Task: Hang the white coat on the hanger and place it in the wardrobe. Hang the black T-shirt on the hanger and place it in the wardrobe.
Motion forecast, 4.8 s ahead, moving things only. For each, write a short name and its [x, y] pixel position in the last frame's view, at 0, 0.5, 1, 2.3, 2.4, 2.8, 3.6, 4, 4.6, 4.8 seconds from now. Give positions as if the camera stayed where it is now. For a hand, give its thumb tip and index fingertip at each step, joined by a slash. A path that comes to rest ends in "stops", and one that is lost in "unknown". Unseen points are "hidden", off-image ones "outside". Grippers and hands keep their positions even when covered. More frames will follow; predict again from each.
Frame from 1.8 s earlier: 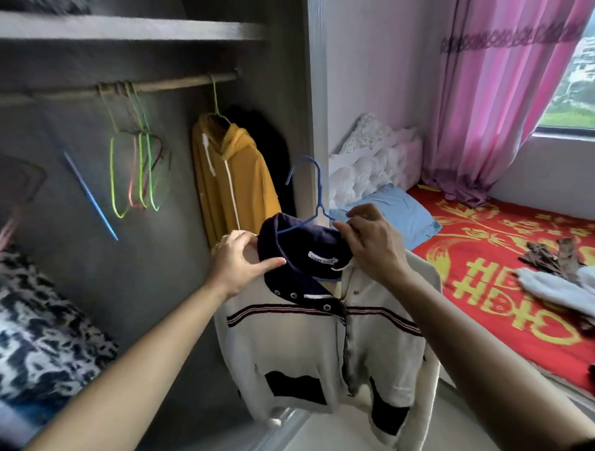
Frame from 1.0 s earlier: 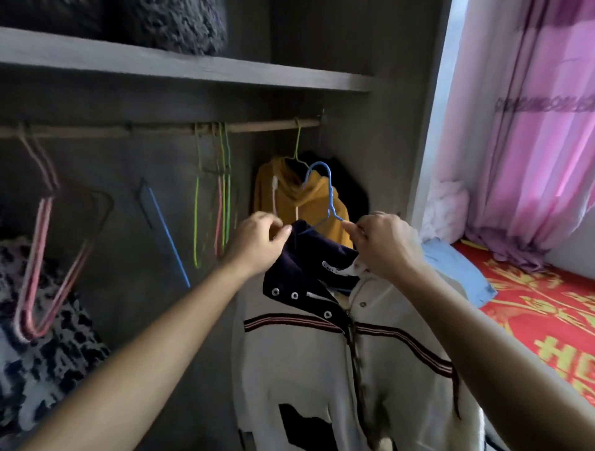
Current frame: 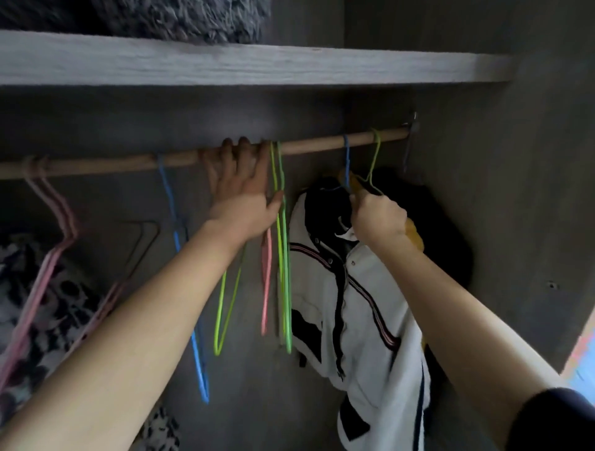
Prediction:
white coat with navy collar: [358, 312] [360, 340] [349, 338] stops
blue wire hanger: [348, 177] [331, 184] stops
lime green wire hanger: [226, 288] [225, 225] [251, 264] stops
pale green wire hanger: [287, 270] [310, 284] [309, 267] stops
lime green wire hanger: [281, 265] [301, 279] [271, 236] stops
pink wire hanger: [267, 274] [291, 284] [260, 231] stops
left hand: [278, 197]/[261, 145] [304, 214]/[285, 173] outside/[461, 409] unknown
right hand: [356, 195]/[363, 204] [379, 250]/[395, 231] outside unknown

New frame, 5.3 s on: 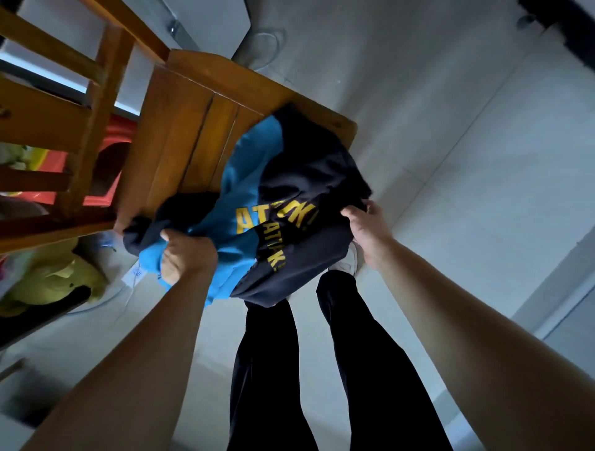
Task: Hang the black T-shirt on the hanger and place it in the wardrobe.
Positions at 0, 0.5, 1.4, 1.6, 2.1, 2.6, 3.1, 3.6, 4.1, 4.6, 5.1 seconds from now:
black and teal printed T-shirt: [270, 219] [287, 226] hidden hidden hidden hidden hidden hidden hidden hidden hidden
left hand: [191, 246]/[171, 240] [285, 165]/[250, 144] unknown
right hand: [342, 211]/[345, 206] [353, 192]/[348, 203] unknown

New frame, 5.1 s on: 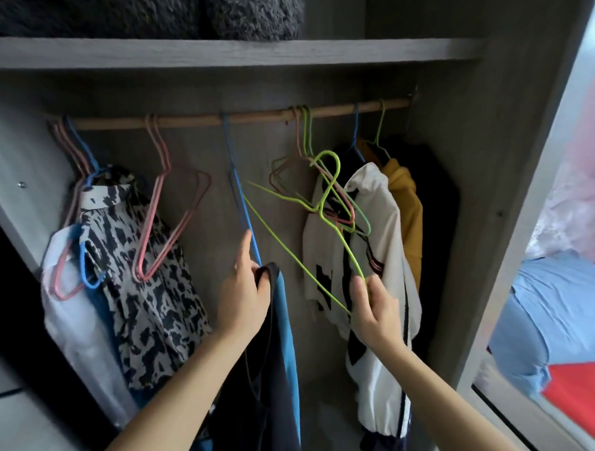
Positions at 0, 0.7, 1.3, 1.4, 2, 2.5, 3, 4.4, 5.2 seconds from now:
black and teal printed T-shirt: [265, 372] [356, 444] outside outside outside outside outside outside outside
lime green wire hanger: [316, 237] [411, 358] outside outside outside [501, 412] [502, 343] [460, 323] [490, 320]
left hand: [265, 269]/[248, 229] [360, 315]/[376, 301] [390, 330]/[390, 324] [394, 333]/[396, 326] [426, 331]/[436, 327] [486, 368]/[476, 337] [454, 321]/[448, 304] [440, 323]/[445, 312] [388, 287]/[388, 282]
right hand: [357, 279]/[366, 302] [421, 351]/[419, 350] outside outside [505, 384]/[502, 415] [502, 363]/[510, 400] [551, 338]/[576, 324] [544, 356]/[528, 355] [563, 346]/[568, 353]

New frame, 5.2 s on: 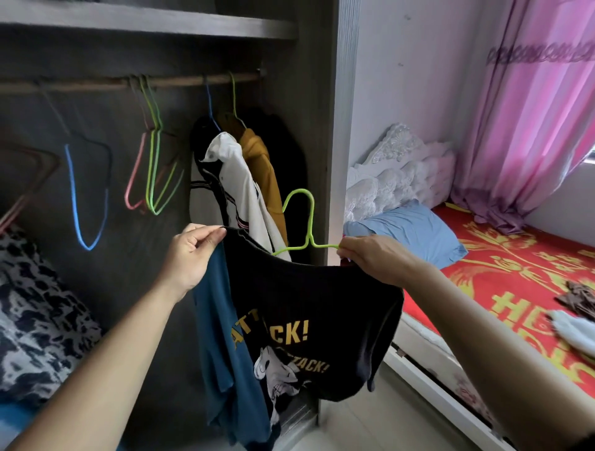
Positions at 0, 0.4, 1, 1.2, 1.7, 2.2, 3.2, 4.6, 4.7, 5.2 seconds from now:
black and teal printed T-shirt: [293, 330] [293, 324] [298, 314] [288, 305] [288, 309] [255, 307] [186, 182] [159, 222] [155, 221] [174, 216]
lime green wire hanger: [310, 245] [299, 206] [301, 205] [306, 165] [294, 168] [252, 175] [180, 94] [162, 116] stops
pale green wire hanger: [165, 172] [165, 172] [165, 172] [165, 172] [165, 172] [165, 172] [165, 185] [44, 210] [7, 183] hidden
lime green wire hanger: [152, 170] [152, 170] [152, 170] [152, 170] [152, 170] [152, 170] [159, 182] outside outside hidden
pink wire hanger: [138, 171] [138, 171] [138, 171] [138, 171] [138, 171] [138, 171] [152, 182] [46, 172] [35, 171] hidden
blue wire hanger: [86, 191] [86, 191] [86, 191] [86, 191] [86, 191] [86, 191] [86, 191] outside outside hidden
left hand: [222, 231]/[226, 228] [222, 226]/[228, 225] [228, 191]/[232, 187] [230, 175]/[234, 173] [221, 201]/[223, 196] [198, 205]/[202, 198] [149, 100]/[146, 67] [88, 144]/[63, 102] [123, 159]/[104, 123] [328, 164]/[318, 127]
right hand: [340, 248]/[347, 254] [334, 209]/[332, 215] [336, 209]/[338, 214] [344, 175]/[341, 184] [332, 172]/[330, 178] [290, 177]/[293, 182] [208, 104]/[211, 107] [203, 166]/[215, 146] [217, 177]/[229, 159] [419, 224]/[435, 202]

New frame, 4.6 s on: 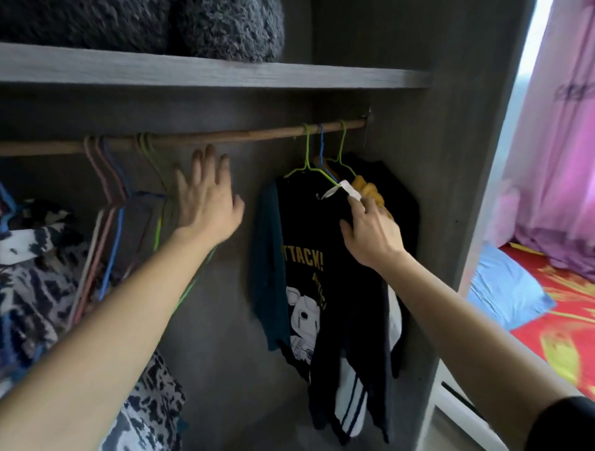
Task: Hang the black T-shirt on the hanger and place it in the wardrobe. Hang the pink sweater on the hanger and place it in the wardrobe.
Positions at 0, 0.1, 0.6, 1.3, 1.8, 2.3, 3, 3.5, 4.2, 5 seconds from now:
black and teal printed T-shirt: [321, 293] [318, 291] [324, 274] stops
pale green wire hanger: [191, 270] [172, 243] stops
lime green wire hanger: [160, 223] [180, 246] stops
blue wire hanger: [116, 246] [154, 263] stops
left hand: [236, 201]/[221, 161] [268, 216]/[253, 180] [539, 232]/[522, 188] outside outside outside outside outside outside outside
right hand: [343, 223]/[352, 200] [361, 236]/[370, 215] outside unknown

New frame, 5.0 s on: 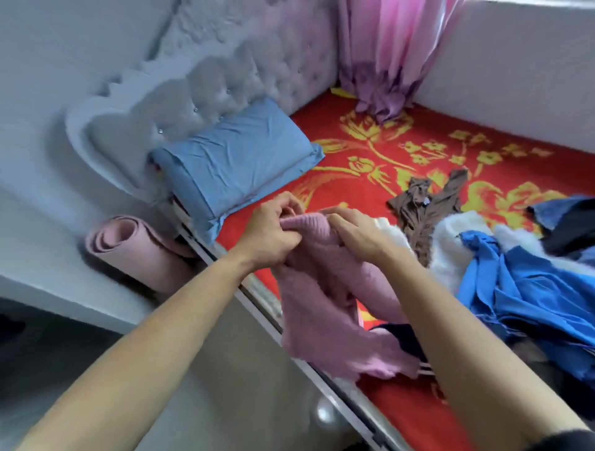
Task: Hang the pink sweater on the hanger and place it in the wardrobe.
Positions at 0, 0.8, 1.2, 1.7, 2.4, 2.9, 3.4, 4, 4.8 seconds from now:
pink knit sweater: [330, 298] outside outside outside outside outside outside outside outside
left hand: [292, 235]/[303, 220] outside outside outside outside outside outside outside outside
right hand: [328, 214]/[320, 220] outside outside outside outside outside outside outside outside

